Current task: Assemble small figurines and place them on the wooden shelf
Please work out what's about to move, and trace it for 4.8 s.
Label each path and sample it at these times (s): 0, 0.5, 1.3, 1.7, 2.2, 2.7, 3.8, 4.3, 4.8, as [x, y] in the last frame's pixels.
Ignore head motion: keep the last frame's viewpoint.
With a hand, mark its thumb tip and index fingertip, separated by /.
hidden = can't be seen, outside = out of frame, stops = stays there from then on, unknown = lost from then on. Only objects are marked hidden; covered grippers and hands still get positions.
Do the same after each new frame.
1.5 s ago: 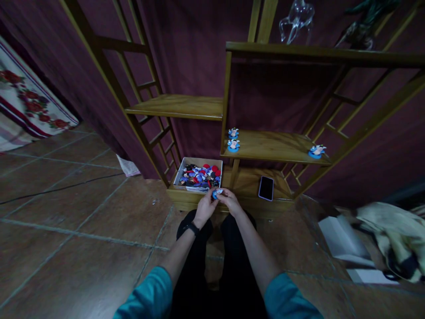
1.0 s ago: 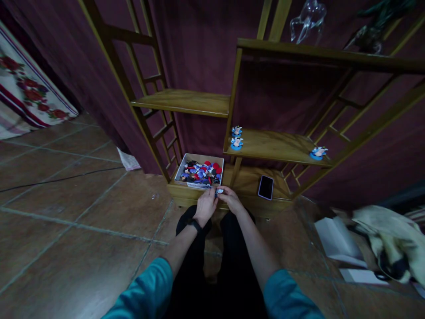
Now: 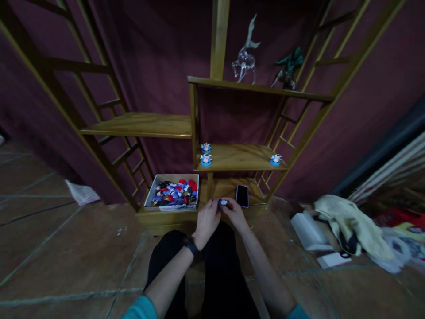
small figurine on a light blue base: [223, 203] [231, 203] [254, 176] [271, 145] [272, 143] [269, 146] [268, 148] stops
left hand: [218, 211]/[221, 199] [233, 211]/[230, 202] [254, 185]/[250, 175] [264, 156]/[258, 149] [250, 204]/[249, 202] [238, 219]/[239, 219] [238, 225]/[242, 226] [238, 221]/[241, 223] [221, 218]/[221, 218]
right hand: [222, 207]/[221, 200] [232, 207]/[230, 202] [254, 179]/[251, 175] [268, 149]/[266, 143] [272, 146]/[270, 144] [271, 149]/[268, 147] [274, 146]/[269, 141] [272, 164]/[266, 160] [270, 146]/[266, 143]

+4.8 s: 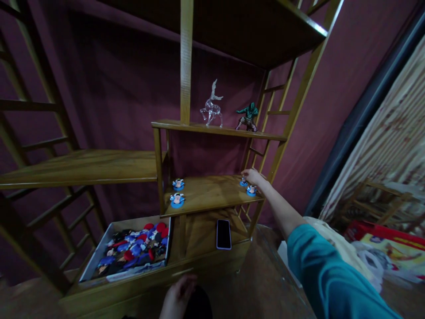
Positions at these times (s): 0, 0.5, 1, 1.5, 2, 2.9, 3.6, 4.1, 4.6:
left hand: [196, 283]/[197, 281] [195, 281]/[195, 278] [194, 281]/[195, 279] [194, 282]/[195, 278] [177, 284]/[179, 283] [107, 268]/[106, 259] [118, 242]/[119, 237] [122, 238]/[122, 233] [123, 238]/[124, 233]
right hand: [245, 179]/[241, 175] [244, 181]/[242, 179] [244, 181]/[242, 179] [246, 178]/[242, 173] [225, 245]/[220, 241] [156, 260]/[150, 263] [159, 240]/[152, 241] [152, 252]/[146, 250] [150, 244]/[148, 242]

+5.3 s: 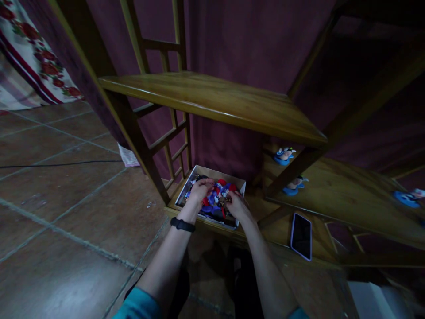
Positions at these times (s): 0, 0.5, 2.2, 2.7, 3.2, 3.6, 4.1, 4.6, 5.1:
right hand: [225, 202]/[225, 198] [225, 202]/[221, 200] [224, 191]/[224, 186] [226, 190]/[226, 188] [228, 189]/[228, 187] stops

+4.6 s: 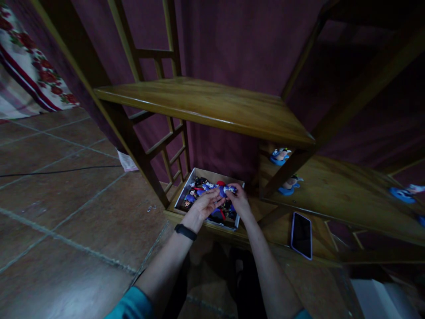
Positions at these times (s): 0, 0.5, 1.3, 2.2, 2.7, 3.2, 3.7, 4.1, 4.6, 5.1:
small white and purple figurine: [230, 190] [229, 190] [227, 192] [227, 194] [225, 196] [220, 213] [225, 255] [229, 263] stops
round purple figurine base: [222, 192] [223, 192] [223, 192] [224, 194] [223, 197] [220, 219] [224, 267] [229, 274] [232, 274] [231, 278]
left hand: [220, 191]/[219, 189] [222, 192]/[222, 187] [220, 192]/[220, 191] [223, 197]/[221, 194] [223, 197]/[219, 196] [216, 217]/[214, 211] [225, 264]/[224, 254] [230, 275]/[224, 266] stops
right hand: [227, 191]/[228, 187] [227, 192]/[227, 187] [227, 194]/[224, 189] [229, 197]/[225, 192] [227, 199]/[223, 193] [232, 222]/[229, 215] [227, 263]/[224, 252] [230, 269]/[227, 262] [233, 280]/[231, 263] [233, 280]/[235, 266]

